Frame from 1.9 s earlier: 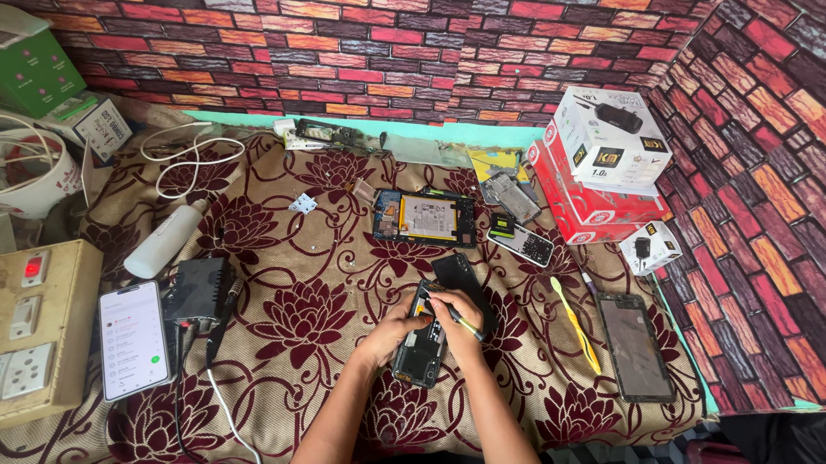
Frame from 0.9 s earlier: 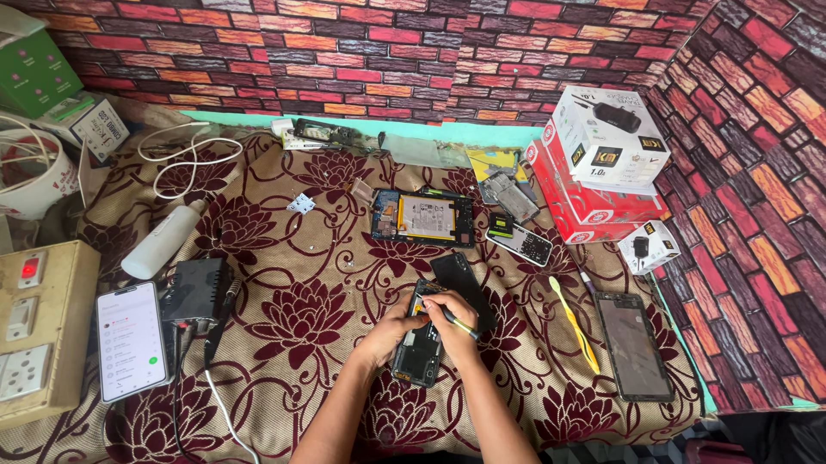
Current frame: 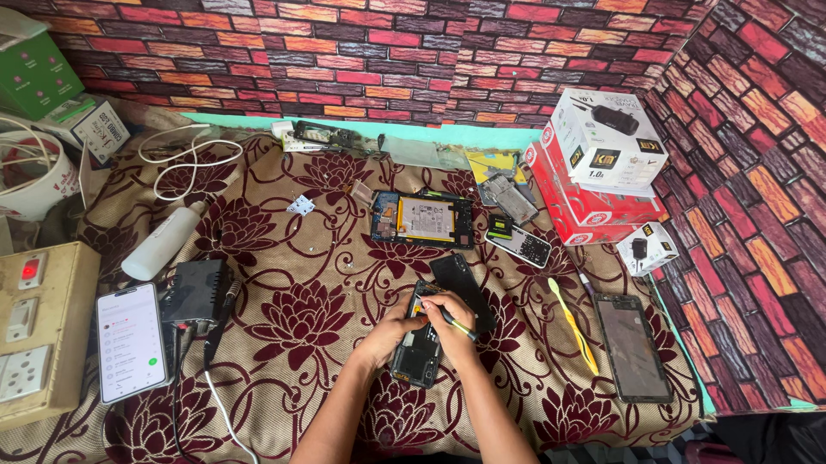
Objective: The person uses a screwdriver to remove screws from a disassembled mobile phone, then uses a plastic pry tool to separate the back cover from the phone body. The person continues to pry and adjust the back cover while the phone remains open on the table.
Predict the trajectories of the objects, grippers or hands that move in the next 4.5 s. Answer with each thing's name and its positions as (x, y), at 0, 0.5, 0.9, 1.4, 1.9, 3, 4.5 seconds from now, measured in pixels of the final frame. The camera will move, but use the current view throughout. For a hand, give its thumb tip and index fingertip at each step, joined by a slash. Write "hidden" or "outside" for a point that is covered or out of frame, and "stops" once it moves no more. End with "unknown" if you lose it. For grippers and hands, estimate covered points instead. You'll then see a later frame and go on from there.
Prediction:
yellow-green and black screwdriver: (453, 321) (457, 320) (455, 320) (459, 319) (457, 317) (404, 319) (534, 294)
right hand: (428, 305)/(425, 300) (432, 301)/(429, 297) (430, 304)/(426, 301) (429, 304)/(426, 302) (430, 298)/(428, 292) (425, 306)/(416, 275) (515, 271)/(507, 272)

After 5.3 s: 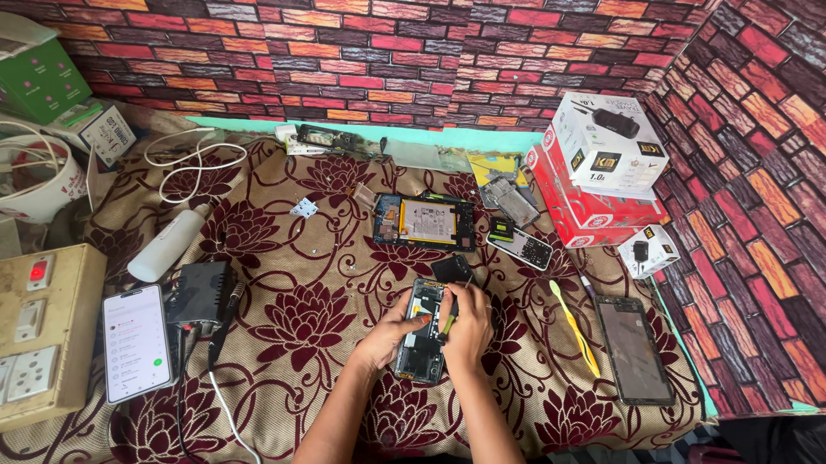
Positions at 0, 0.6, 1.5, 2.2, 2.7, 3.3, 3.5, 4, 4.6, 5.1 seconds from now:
opened smartphone with exposed black battery: (425, 333) (419, 323) (417, 323) (416, 322) (415, 321) (415, 317) (416, 315) (420, 321) (423, 330) (423, 331)
yellow-green and black screwdriver: (449, 320) (438, 323) (434, 331) (425, 325) (425, 322) (406, 353) (414, 361) (471, 332) (523, 311) (499, 314)
right hand: (449, 293)/(453, 288) (433, 289)/(438, 286) (429, 293)/(432, 289) (423, 287)/(431, 282) (427, 285)/(427, 283) (401, 311)/(400, 316) (415, 308)/(412, 307) (463, 297)/(460, 287) (511, 282)/(524, 289) (470, 286)/(473, 285)

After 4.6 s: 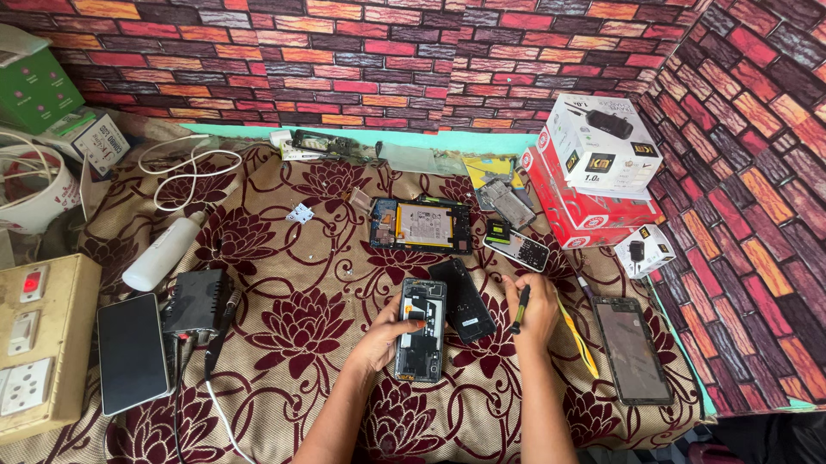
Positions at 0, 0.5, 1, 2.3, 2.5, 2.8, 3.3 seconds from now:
yellow-green and black screwdriver: (520, 309) (496, 313) (467, 314) (471, 313) (471, 313) (469, 313) (462, 312)
right hand: (507, 281)/(521, 287) (467, 286)/(470, 285) (440, 287)/(442, 300) (443, 285)/(438, 290) (443, 286)/(437, 291) (440, 287)/(435, 295) (430, 288)/(434, 297)

